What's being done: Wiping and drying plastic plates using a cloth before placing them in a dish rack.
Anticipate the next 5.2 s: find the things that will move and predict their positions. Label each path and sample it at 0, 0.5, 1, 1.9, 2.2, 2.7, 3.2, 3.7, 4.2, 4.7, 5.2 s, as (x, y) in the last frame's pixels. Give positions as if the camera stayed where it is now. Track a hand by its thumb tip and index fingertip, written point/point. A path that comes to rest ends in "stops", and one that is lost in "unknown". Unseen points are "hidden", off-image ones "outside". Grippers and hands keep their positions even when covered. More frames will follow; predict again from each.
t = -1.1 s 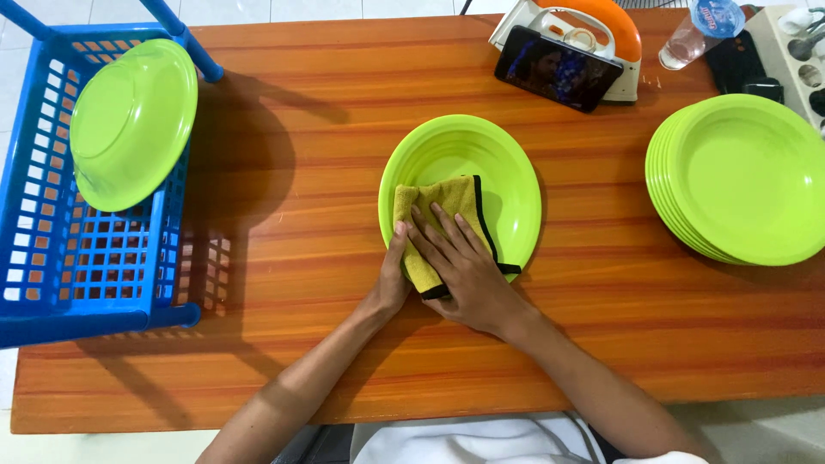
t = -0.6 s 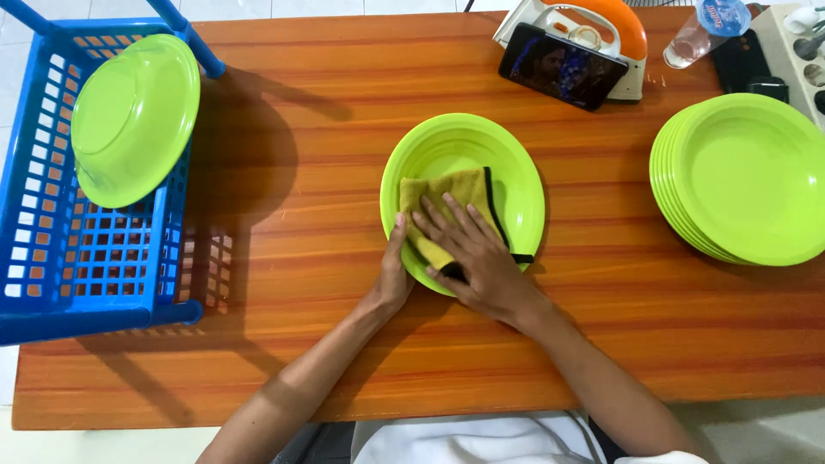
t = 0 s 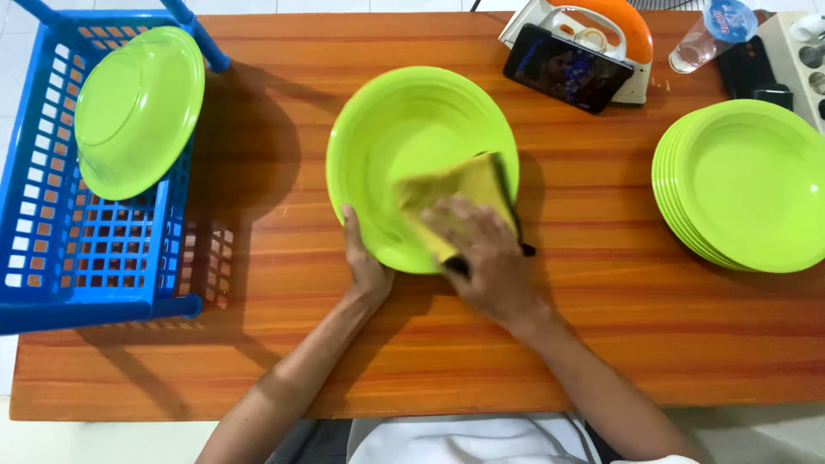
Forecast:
green plastic plate: (423, 170) (443, 178) (459, 195) (450, 188) (461, 194) (476, 209) (470, 207) (470, 208) (470, 209) (471, 209) (487, 222)
yellow cloth with black trim: (459, 210) (433, 239) (438, 234) (437, 239) (442, 235) (448, 229) (445, 227) (448, 220) (449, 221) (449, 221) (504, 197)
left hand: (342, 210)/(385, 188) (362, 213)/(418, 204) (375, 219)/(424, 208) (373, 216)/(427, 214) (380, 222)/(431, 217) (387, 229)/(438, 216) (387, 226)/(428, 211) (389, 225)/(426, 210) (393, 227)/(428, 214) (394, 226)/(429, 213) (414, 234)/(441, 225)
right hand: (427, 265)/(421, 213) (427, 300)/(403, 236) (418, 293)/(406, 231) (427, 287)/(410, 241) (432, 282)/(417, 243) (443, 281)/(415, 228) (430, 287)/(416, 226) (440, 283)/(419, 220) (436, 283)/(419, 220) (433, 286)/(419, 220) (448, 249)/(461, 186)

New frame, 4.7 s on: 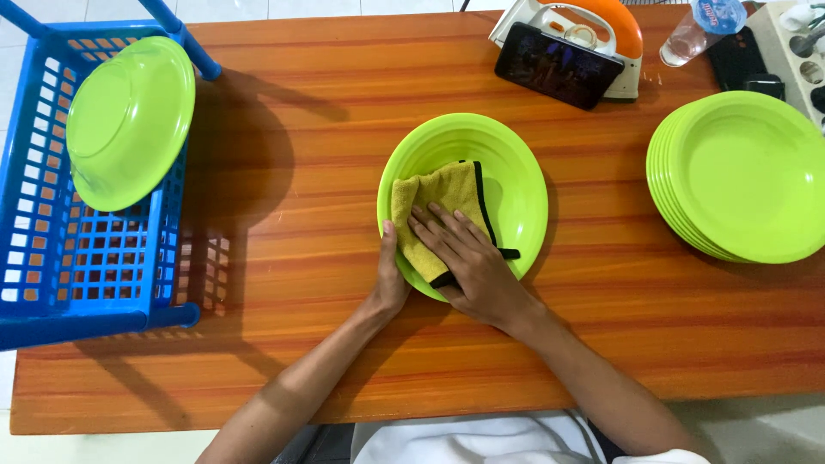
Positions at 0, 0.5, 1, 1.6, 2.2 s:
green plastic plate: (463, 208) (480, 221) (461, 201) (455, 196) (454, 198)
yellow cloth with black trim: (441, 220) (495, 195) (430, 227) (434, 223) (436, 222)
left hand: (386, 227)/(422, 213) (406, 235)/(434, 224) (367, 227)/(416, 210) (374, 221)/(417, 207) (377, 222)/(416, 208)
right hand: (428, 286)/(411, 220) (441, 249)/(451, 185) (418, 291)/(398, 228) (422, 284)/(404, 225) (425, 290)/(403, 228)

